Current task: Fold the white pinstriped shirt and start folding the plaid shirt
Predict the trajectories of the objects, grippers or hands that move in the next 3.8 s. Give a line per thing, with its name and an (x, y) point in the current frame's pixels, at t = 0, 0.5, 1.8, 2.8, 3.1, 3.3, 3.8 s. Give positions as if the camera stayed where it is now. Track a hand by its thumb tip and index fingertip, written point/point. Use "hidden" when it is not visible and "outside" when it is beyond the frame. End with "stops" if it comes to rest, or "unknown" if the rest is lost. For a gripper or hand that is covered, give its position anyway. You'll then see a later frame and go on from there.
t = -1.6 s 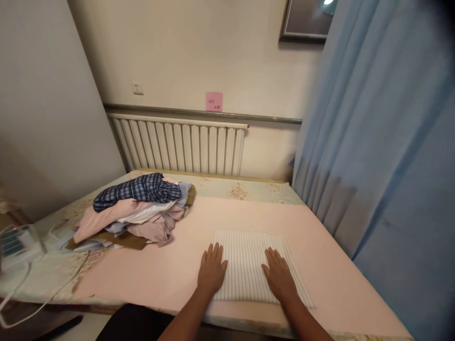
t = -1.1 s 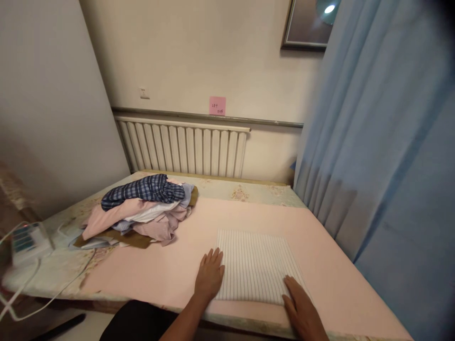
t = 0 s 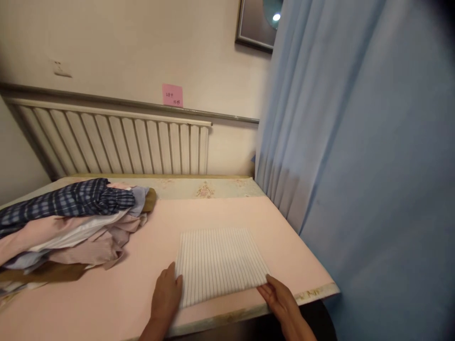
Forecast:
white pinstriped shirt: (219, 263) (218, 259) (251, 213) stops
left hand: (177, 275)/(176, 266) (181, 269)/(181, 266) (230, 215)/(227, 213) (231, 222)/(227, 219) (229, 222)/(226, 219) (229, 223)/(226, 221) (226, 225)/(222, 223)
right hand: (267, 273)/(265, 274) (264, 255)/(257, 256) unknown

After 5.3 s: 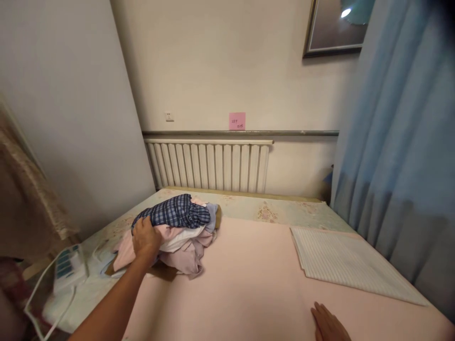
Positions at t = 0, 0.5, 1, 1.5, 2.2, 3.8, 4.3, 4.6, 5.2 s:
navy plaid shirt: (173, 212) (178, 212) (199, 221) (234, 279) (237, 289) hidden outside (276, 310) (263, 256)
left hand: (153, 226)/(150, 216) (153, 214)/(158, 211) (196, 205)/(202, 201) (258, 337)/(270, 323) (212, 261)/(207, 249) unknown

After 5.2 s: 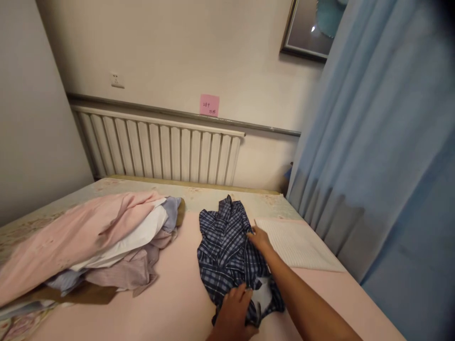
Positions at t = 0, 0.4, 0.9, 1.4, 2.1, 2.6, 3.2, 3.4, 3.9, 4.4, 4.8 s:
navy plaid shirt: (229, 254) (230, 259) (229, 271) (229, 287) (231, 293) (232, 305) (231, 305) (230, 306) (236, 327) (235, 309) (237, 313)
left hand: (251, 331)/(252, 292) (216, 314)/(206, 303) (189, 321)/(186, 302) outside/(185, 337) outside outside outside outside outside unknown
right hand: (250, 232)/(250, 228) (275, 279)/(275, 271) (280, 324)/(270, 300) outside/(280, 334) outside unknown

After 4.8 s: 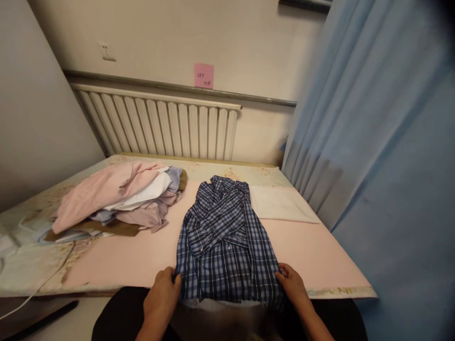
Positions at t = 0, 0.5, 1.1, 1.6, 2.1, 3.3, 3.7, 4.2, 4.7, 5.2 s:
navy plaid shirt: (225, 242) (221, 244) (220, 245) (220, 240) (218, 235) stops
left hand: (179, 272)/(177, 276) (154, 275)/(158, 282) (144, 288)/(147, 295) (174, 258)/(175, 257) (202, 234)/(206, 235) stops
right hand: (277, 271)/(274, 267) (277, 272)/(273, 266) (278, 274)/(274, 269) (266, 254)/(263, 255) (230, 248)/(225, 248) stops

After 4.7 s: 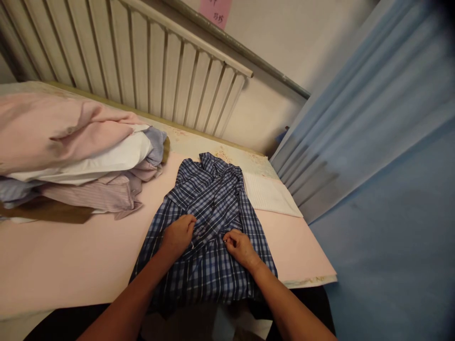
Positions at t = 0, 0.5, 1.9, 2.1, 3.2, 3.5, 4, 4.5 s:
navy plaid shirt: (209, 228) (209, 228) (208, 230) (207, 229) (192, 208) (189, 203) (196, 204) (202, 211)
left hand: (192, 222)/(196, 223) (192, 222)/(196, 223) (187, 218)/(191, 219) (184, 217)/(189, 217) (151, 215)/(158, 212) (144, 211)/(149, 206) stops
right hand: (229, 242)/(223, 242) (228, 242)/(223, 242) (225, 240)/(224, 244) (217, 242)/(213, 246) (176, 150)/(179, 149) (166, 148)/(163, 149) (223, 165)/(220, 162) (250, 224)/(248, 212)

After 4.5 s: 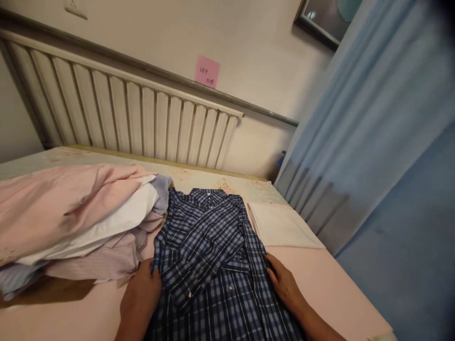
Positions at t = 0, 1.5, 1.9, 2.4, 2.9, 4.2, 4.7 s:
navy plaid shirt: (215, 260) (217, 285) (218, 286) (222, 282) (220, 281) (219, 277) (221, 273)
left hand: (154, 267)/(157, 263) outside outside outside/(164, 324) (189, 318)/(182, 294) (184, 298)/(178, 281) (192, 261)/(190, 256)
right hand: (270, 270)/(264, 254) (281, 288)/(275, 275) (281, 288)/(276, 276) (282, 288)/(276, 275) (289, 296)/(282, 279) (278, 304)/(268, 287) (280, 302)/(269, 286)

